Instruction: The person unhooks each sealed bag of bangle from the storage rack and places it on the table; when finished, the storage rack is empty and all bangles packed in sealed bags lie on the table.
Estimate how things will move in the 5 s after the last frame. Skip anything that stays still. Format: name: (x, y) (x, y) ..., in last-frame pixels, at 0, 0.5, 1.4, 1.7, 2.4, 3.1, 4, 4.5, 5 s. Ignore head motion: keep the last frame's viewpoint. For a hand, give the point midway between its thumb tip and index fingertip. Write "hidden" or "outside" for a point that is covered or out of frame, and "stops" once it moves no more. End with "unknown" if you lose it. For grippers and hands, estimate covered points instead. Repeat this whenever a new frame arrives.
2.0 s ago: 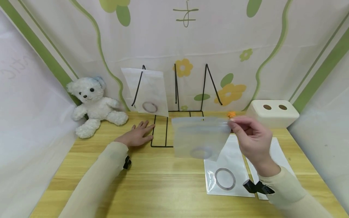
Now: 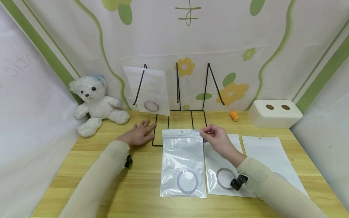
right hand: (201, 134) (200, 133) (199, 132) (203, 125) (207, 120) stops

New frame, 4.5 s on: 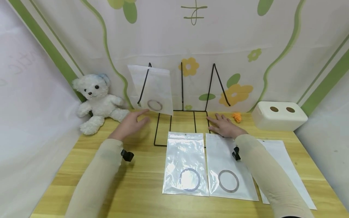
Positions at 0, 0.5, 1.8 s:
left hand: (148, 114) (137, 96) (131, 73)

